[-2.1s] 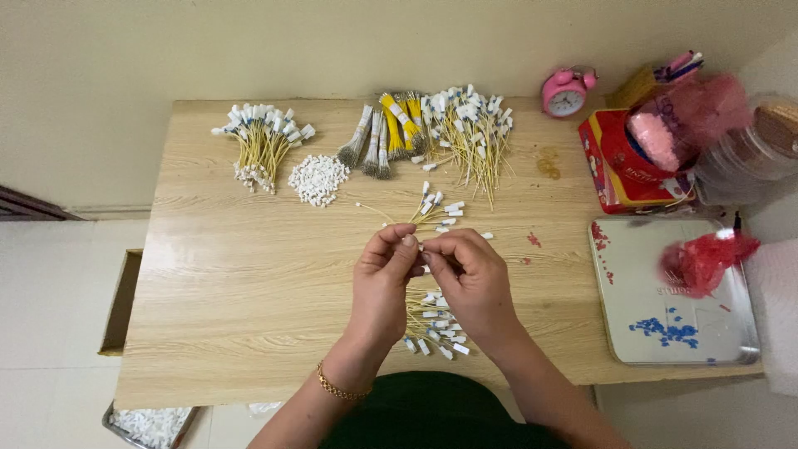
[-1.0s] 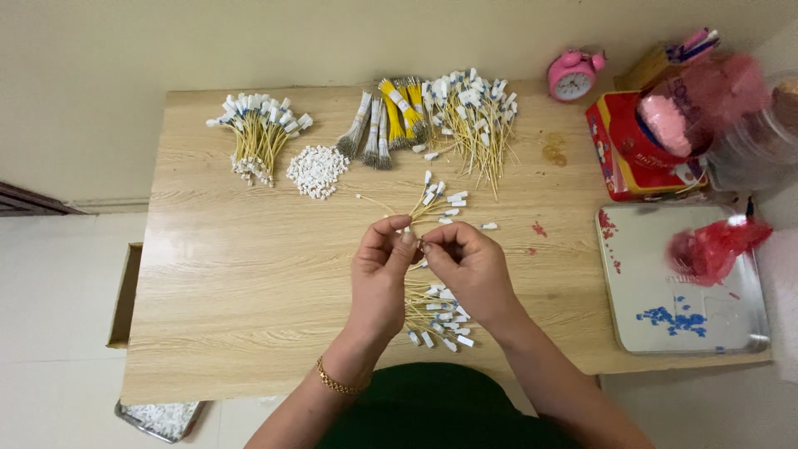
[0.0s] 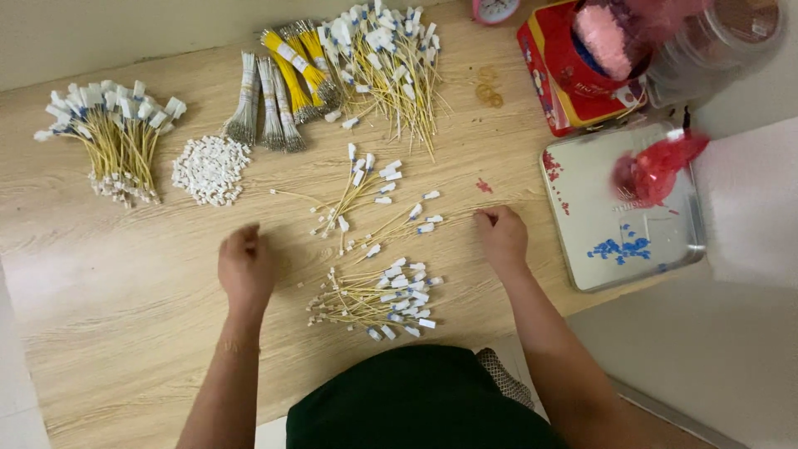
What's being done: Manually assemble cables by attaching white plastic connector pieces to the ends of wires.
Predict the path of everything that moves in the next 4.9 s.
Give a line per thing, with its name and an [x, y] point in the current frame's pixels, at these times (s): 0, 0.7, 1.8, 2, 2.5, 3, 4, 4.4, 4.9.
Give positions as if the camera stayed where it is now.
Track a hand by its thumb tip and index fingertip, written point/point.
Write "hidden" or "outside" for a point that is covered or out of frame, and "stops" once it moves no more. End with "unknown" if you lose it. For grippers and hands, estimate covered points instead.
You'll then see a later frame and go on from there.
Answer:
yellow wire with white connector: [324, 202] [317, 203] [325, 250] [318, 258] [320, 257] [319, 272] [318, 273] [324, 265] [323, 276]
left hand: [264, 241]/[259, 229] [285, 202]/[284, 196] [300, 217]/[305, 221] [302, 225]/[314, 241] [309, 237]/[310, 235] [306, 240]/[304, 233] [310, 241]/[306, 229] [305, 243]/[302, 227] [321, 257]/[321, 242]
right hand: [478, 218]/[484, 217] [493, 223]/[498, 217] [344, 241]/[339, 232] [328, 249]/[317, 245] [334, 253]/[332, 248] [329, 263]/[326, 258] [323, 267]/[320, 259] [340, 260]/[334, 249] [335, 274]/[332, 273]

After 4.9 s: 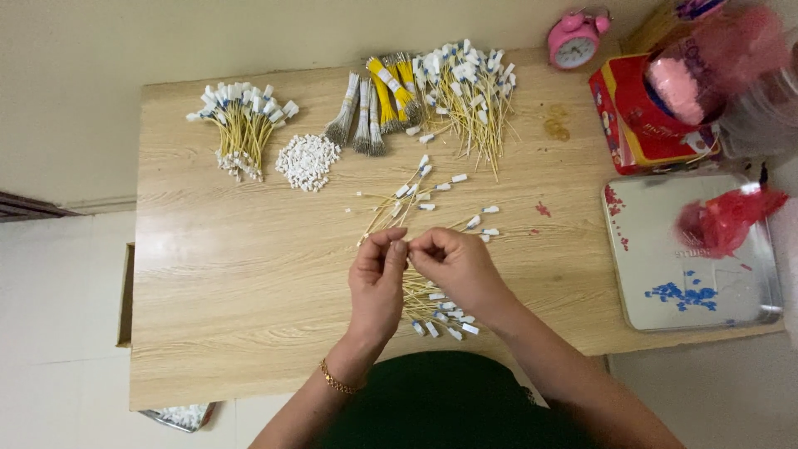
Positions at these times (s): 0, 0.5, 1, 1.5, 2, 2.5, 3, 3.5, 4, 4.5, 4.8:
yellow wire with white connector: [380, 215] [380, 215] [399, 210] [381, 234] [402, 239] [405, 248] [410, 253] [404, 258] stops
left hand: [405, 241]/[407, 228] [365, 246]/[360, 239] [390, 229]/[385, 224] [362, 229]/[352, 217] [387, 232]/[389, 222] [401, 243]/[404, 235] [406, 252]/[399, 231] [405, 255]/[399, 229] [400, 251]/[394, 223] [399, 254]/[393, 225] [397, 262]/[391, 232]
right hand: [414, 258]/[411, 257] [444, 273]/[437, 269] [546, 253]/[550, 247] [548, 250]/[549, 246] [453, 238]/[452, 227] [410, 245]/[410, 242] [417, 256]/[416, 251] [413, 256]/[412, 251] [413, 257]/[412, 252] [415, 255]/[411, 255] [412, 265]/[408, 256]

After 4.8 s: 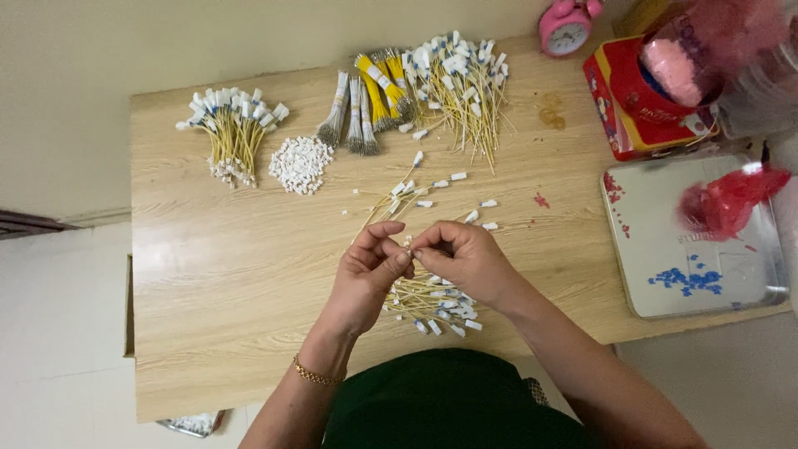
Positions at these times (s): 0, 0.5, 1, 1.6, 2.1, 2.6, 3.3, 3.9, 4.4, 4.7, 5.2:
yellow wire with white connector: [411, 256] [427, 271] hidden hidden hidden hidden hidden hidden hidden hidden hidden
yellow wire with white connector: hidden [431, 191] [424, 197] [381, 190] [379, 200] [423, 219] [424, 243] [425, 242] [422, 247] stops
left hand: [408, 256]/[399, 227] [399, 278]/[396, 268] [393, 210]/[389, 207] [351, 207]/[348, 195] [346, 232]/[342, 222] [391, 239]/[387, 227] [410, 239]/[411, 231] [417, 243]/[411, 231] [419, 252]/[411, 233] [418, 251]/[409, 230] [412, 247]/[408, 224]
right hand: [422, 259]/[418, 250] [421, 283]/[412, 280] [537, 247]/[542, 242] [555, 233]/[555, 235] [540, 223]/[544, 220] [532, 215]/[532, 207] [437, 243]/[437, 232] [429, 242]/[429, 240] [429, 249]/[427, 248] [427, 251]/[423, 246] [428, 257]/[426, 250]

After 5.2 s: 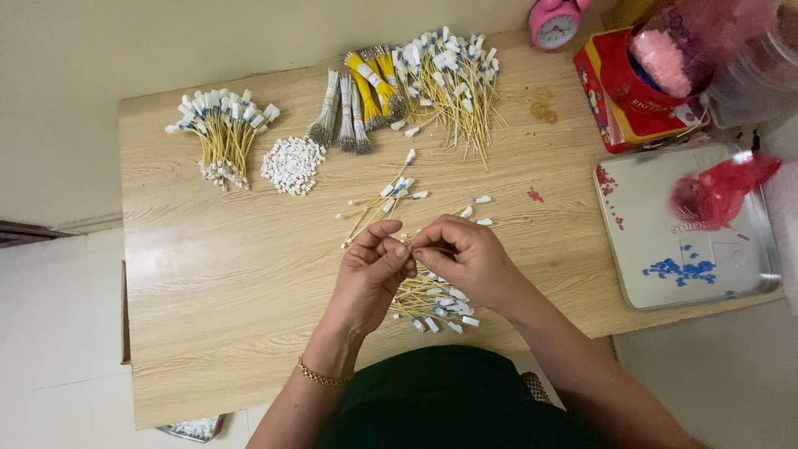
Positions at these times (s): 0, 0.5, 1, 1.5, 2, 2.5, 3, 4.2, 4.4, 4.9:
yellow wire with white connector: [410, 251] [412, 252] [407, 253] [410, 254] [431, 253] hidden hidden hidden hidden hidden
yellow wire with white connector: hidden hidden hidden hidden hidden [376, 209] [374, 219] [402, 230] [409, 235] [414, 240]
left hand: [405, 247]/[399, 223] [408, 254]/[399, 231] [399, 248]/[394, 223] [410, 253]/[404, 233] [408, 260]/[405, 241] [351, 256]/[347, 246] [351, 229]/[349, 219] [387, 222]/[387, 220] [395, 227]/[396, 232] [399, 230]/[397, 222]
right hand: [421, 257]/[418, 250] [420, 260]/[418, 257] [419, 260]/[415, 256] [412, 261]/[414, 256] [453, 232]/[448, 234] [525, 235]/[532, 227] [521, 242]/[525, 240] [411, 236]/[407, 230] [419, 233]/[414, 230] [420, 238]/[418, 233]

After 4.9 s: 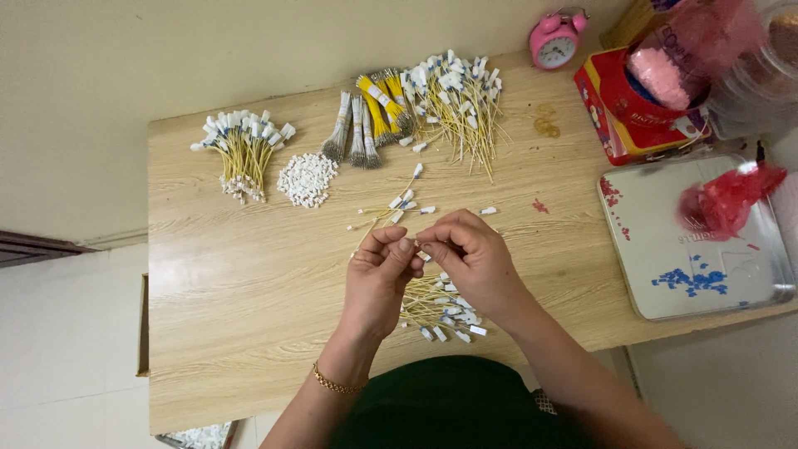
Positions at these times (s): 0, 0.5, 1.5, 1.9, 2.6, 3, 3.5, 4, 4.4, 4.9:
yellow wire with white connector: [418, 247] [418, 252] [419, 252] [422, 254] [420, 259] [409, 269] hidden hidden hidden hidden
left hand: [405, 240]/[403, 233] [409, 245]/[404, 235] [410, 244]/[405, 230] [415, 247]/[406, 235] [413, 252]/[405, 236] [404, 273]/[400, 257] [360, 268]/[357, 263] [364, 245]/[360, 236] [418, 266]/[414, 255] [423, 258]/[418, 254]
right hand: [424, 246]/[422, 242] [422, 250]/[419, 248] [427, 251]/[426, 248] [427, 254]/[426, 252] [429, 261]/[425, 252] [410, 278]/[407, 273] [551, 229]/[550, 214] [530, 226]/[534, 221] [532, 214]/[536, 219] [489, 248]/[484, 243]

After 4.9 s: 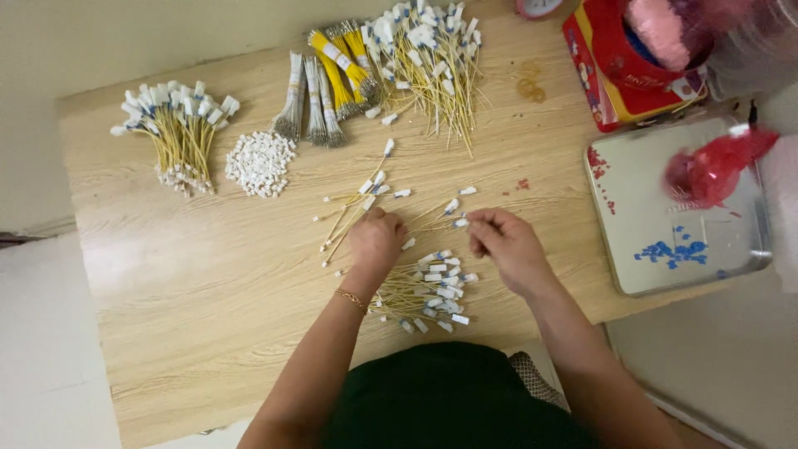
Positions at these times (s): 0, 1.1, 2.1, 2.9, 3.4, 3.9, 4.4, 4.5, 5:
yellow wire with white connector: [430, 210] [408, 248] [407, 255] [404, 263] hidden hidden hidden hidden hidden
yellow wire with white connector: hidden hidden hidden [429, 226] [429, 226] [429, 226] [425, 224] [426, 222] [422, 207]
left hand: [403, 231]/[397, 227] [394, 235]/[394, 222] [399, 244]/[390, 222] [394, 265]/[390, 250] [367, 258]/[363, 253] [390, 242]/[388, 231] [392, 238]/[387, 232] [391, 235]/[387, 231] [388, 217]/[383, 213]
right hand: [476, 225]/[470, 219] [413, 252]/[408, 243] [411, 253]/[409, 248] [412, 266]/[409, 260] [505, 200]/[511, 195] [509, 199]/[515, 200] [510, 195]/[512, 188] [510, 195]/[508, 190] [482, 215]/[480, 208]

